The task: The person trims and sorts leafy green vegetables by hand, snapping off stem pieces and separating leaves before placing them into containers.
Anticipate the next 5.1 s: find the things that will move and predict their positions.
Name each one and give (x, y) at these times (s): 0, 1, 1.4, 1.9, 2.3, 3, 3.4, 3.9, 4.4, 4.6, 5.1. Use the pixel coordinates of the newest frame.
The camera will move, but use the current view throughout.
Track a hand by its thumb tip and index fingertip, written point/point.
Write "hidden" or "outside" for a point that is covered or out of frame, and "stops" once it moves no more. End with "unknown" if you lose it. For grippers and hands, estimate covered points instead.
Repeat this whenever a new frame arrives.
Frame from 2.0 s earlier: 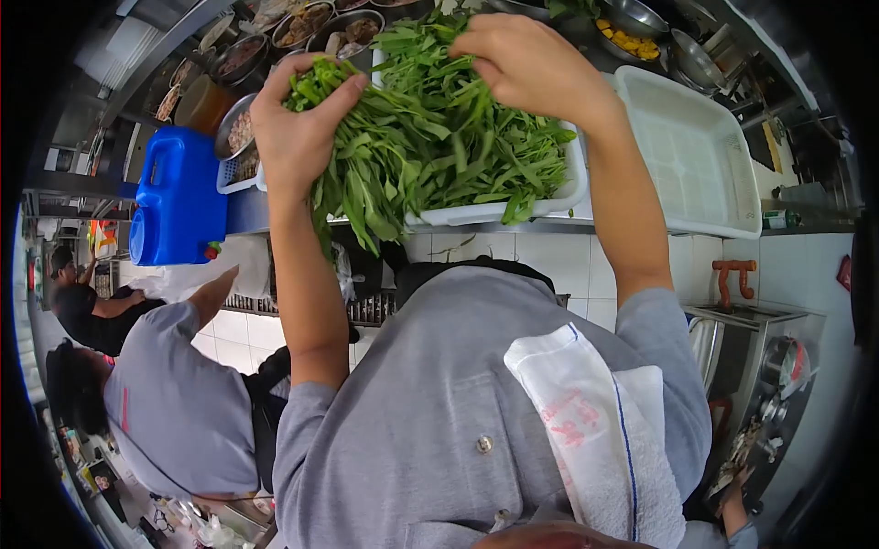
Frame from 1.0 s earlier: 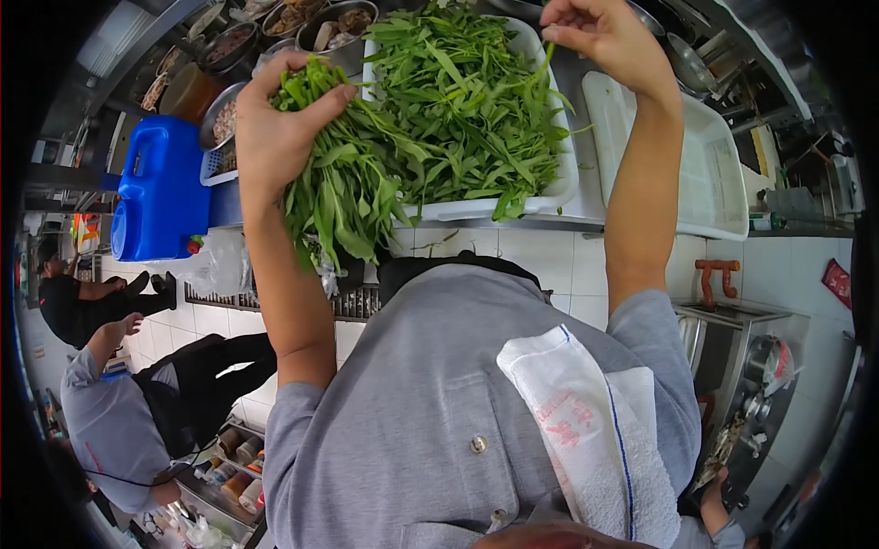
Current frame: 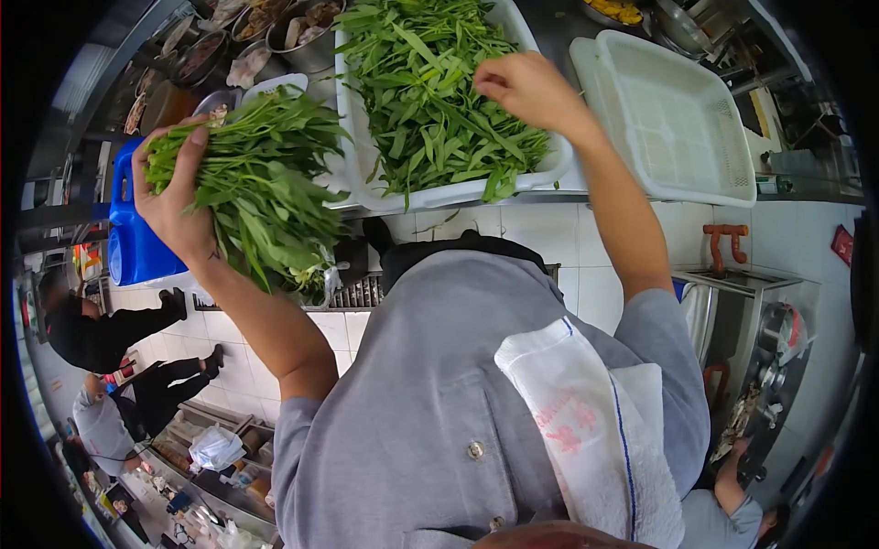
bunch of water spinach: (254, 178) (297, 185) (352, 195) (368, 192) (333, 170) (300, 179) (373, 144) (387, 144) (390, 163) (390, 175) (370, 187)
left hand: (199, 125)/(178, 124) (279, 123)/(256, 112) (341, 122)/(316, 106) (340, 121)/(314, 112) (291, 103)/(266, 101) (265, 122)/(240, 122) (383, 85)/(355, 66) (383, 91)/(359, 67) (390, 104)/(370, 81) (400, 113)/(384, 91) (365, 125)/(349, 103)
right hand: (476, 93)/(482, 90) (457, 22)/(457, 22) (378, 110)/(378, 93) (415, 125)/(420, 107) (517, 115)/(525, 112) (495, 11)/(507, 17) (431, 43)/(442, 41) (422, 81)/(396, 59) (415, 62)/(409, 72) (420, 67)/(419, 88) (507, 11)/(508, 14)

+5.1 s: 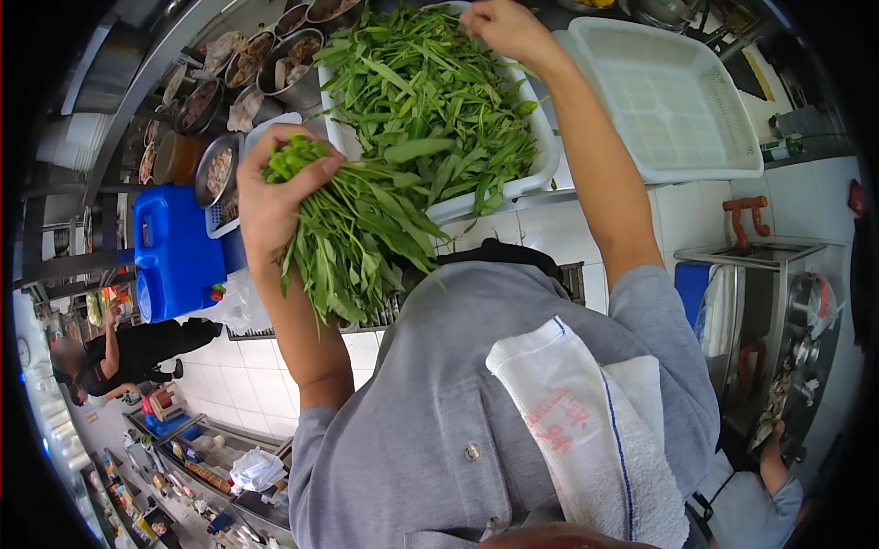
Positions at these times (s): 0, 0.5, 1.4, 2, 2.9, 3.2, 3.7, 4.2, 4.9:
bunch of water spinach: (350, 220) (364, 176) (666, 53) (628, 110) (630, 97) stops
loose pile of water spinach: (429, 107) (429, 107) (429, 107) (429, 107) (429, 107) (362, 80) (366, 66) (413, 51) (411, 102)
left hand: (338, 165)/(322, 146) (342, 127)/(316, 110) (401, 108)/(381, 50) (319, 173)/(309, 144) (428, 170)/(419, 146) (434, 187)/(423, 172) (428, 174)/(419, 147) (415, 166)/(394, 141) (403, 206)/(405, 170)
right hand: (465, 22)/(469, 24) (351, 219)/(344, 78) (657, 38)/(668, 6) (604, 79)/(617, 52) (506, 134)/(507, 118) (469, 152)/(464, 121) (465, 160)/(475, 124) (448, 147)/(421, 131) (496, 142)/(483, 124)

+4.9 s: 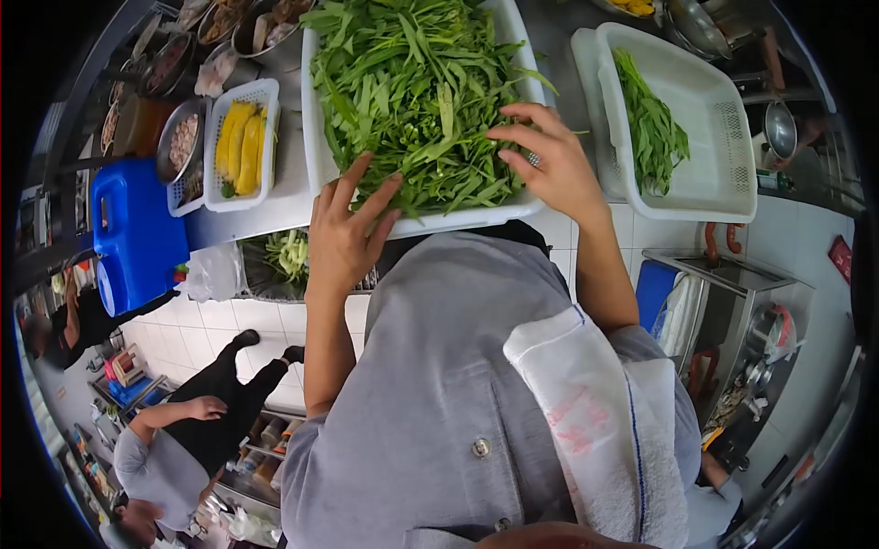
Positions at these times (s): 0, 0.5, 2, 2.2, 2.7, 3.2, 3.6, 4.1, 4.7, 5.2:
bunch of water spinach: hidden hidden hidden hidden (318, 149) (295, 132) (376, 107) (323, 129) (403, 134) (364, 124)
loose pile of water spinach: (419, 103) (415, 93) (417, 84) (417, 87) (428, 117) stops
left hand: (391, 213)/(398, 176) (373, 197)/(370, 173) (405, 158)/(398, 146) (368, 154)/(356, 147) (321, 145)/(313, 142) (227, 112)/(242, 82) (363, 19)/(411, 5) (308, 36)/(341, 29) (468, 93)/(454, 76) (361, 65)/(363, 60)
right hand: (504, 156)/(494, 134) (425, 147)/(413, 132) (465, 132)/(461, 123) (458, 130)/(453, 113) (466, 85)/(458, 72) (511, 60)/(507, 46) (482, 37)/(470, 19) (468, 16)/outside (479, 66)/(475, 56) (495, 87)/(490, 76)

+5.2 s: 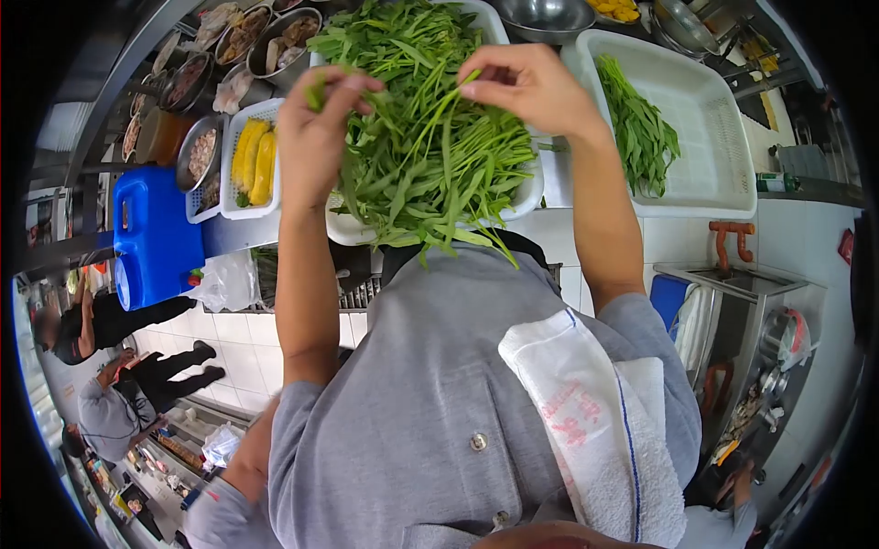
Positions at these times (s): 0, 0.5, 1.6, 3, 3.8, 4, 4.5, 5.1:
bunch of water spinach: (354, 130) (255, 157) (325, 158) (323, 162) (282, 146) (265, 158) (307, 147) (336, 125)
left hand: (350, 79)/(353, 76) (191, 80)/(213, 55) (288, 78)/(302, 77) (331, 109)/(325, 102) (204, 105)/(206, 85) (193, 109)/(196, 96) (299, 68)/(297, 56) (342, 61)/(332, 52)
right hand: (471, 94)/(467, 85) (460, 26)/(452, 17) (363, 73)/(359, 63) (392, 110)/(386, 98) (391, 106)/(385, 92) (399, 77)/(393, 57) (341, 73)/(330, 65) (365, 48)/(350, 26)

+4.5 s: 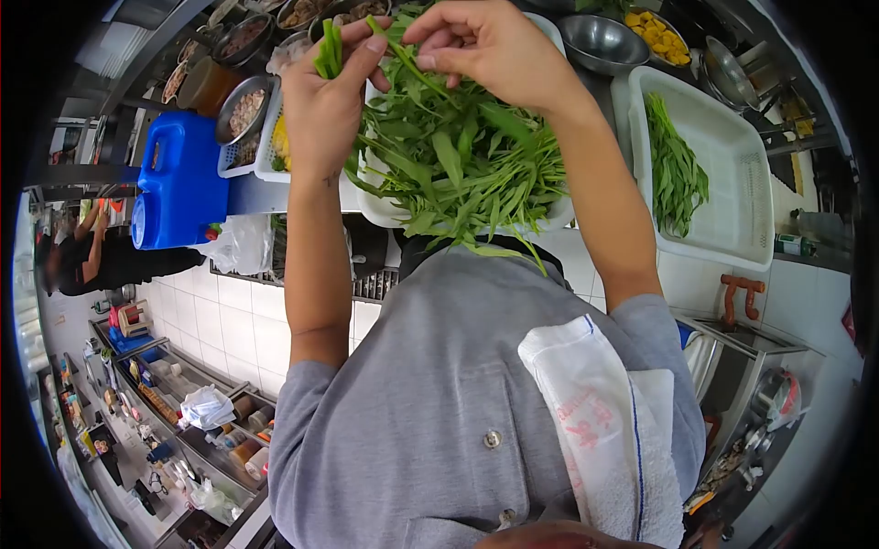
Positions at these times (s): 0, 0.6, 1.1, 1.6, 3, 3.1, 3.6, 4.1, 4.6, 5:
bunch of water spinach: (374, 117) (405, 103) (409, 93) (357, 127) (359, 128) (386, 123) (322, 111) (283, 117) (329, 125) (304, 145)
left hand: (384, 40)/(382, 29) (424, 44)/(416, 34) (427, 65)/(430, 45) (334, 60)/(339, 52) (370, 58)/(373, 37) (403, 57)/(403, 28) (275, 49)/(286, 38) (187, 102)/(209, 61) (306, 51)/(315, 32) (291, 77)/(292, 73)
right hand: (422, 55)/(412, 46) (452, 37)/(441, 14) (461, 50)/(467, 47) (525, 71)/(526, 48) (488, 16)/(491, 19) (429, 28)/(425, 25) (461, 151)/(458, 130) (569, 33)/(561, 24) (366, 49)/(365, 52) (428, 109)/(416, 110)

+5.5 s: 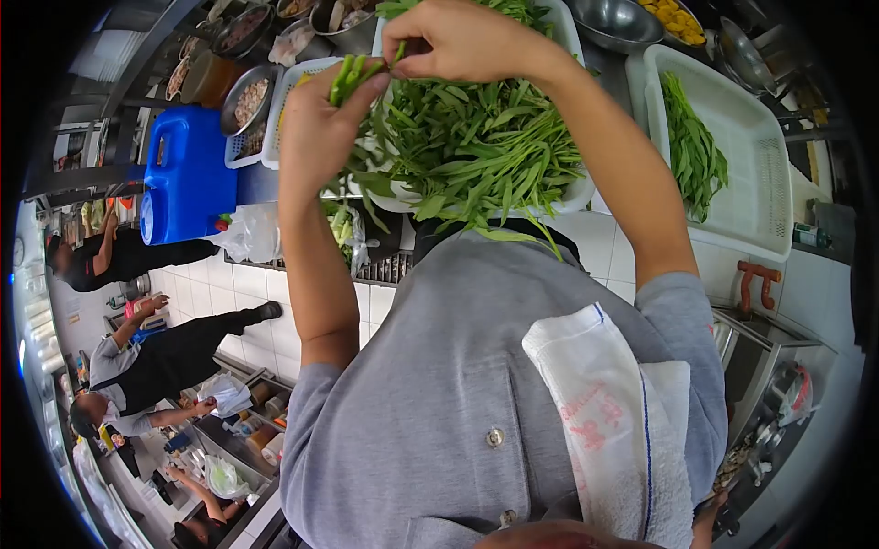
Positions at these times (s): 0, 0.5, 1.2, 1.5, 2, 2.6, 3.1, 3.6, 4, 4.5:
bunch of water spinach: (354, 124) (358, 131) (429, 135) (444, 150) (402, 132) (432, 77) (410, 84) (323, 121) (342, 134) (390, 156)
left hand: (375, 76)/(372, 71) (380, 68)/(386, 60) (457, 80)/(453, 74) (481, 103)/(477, 96) (413, 67)/(408, 60) (458, 43)/(450, 26) (456, 69)/(455, 36) (251, 73)/(271, 51) (323, 77)/(320, 72) (393, 108)/(385, 106)
right hand: (400, 64)/(397, 61) (522, 23)/(508, 19) (552, 115)/(549, 101) (541, 102)/(543, 93) outside/(570, 1) (514, 1)/outside (511, 30)/(509, 21) (557, 47)/(549, 18) (546, 104)/(540, 96) (467, 119)/(464, 111)

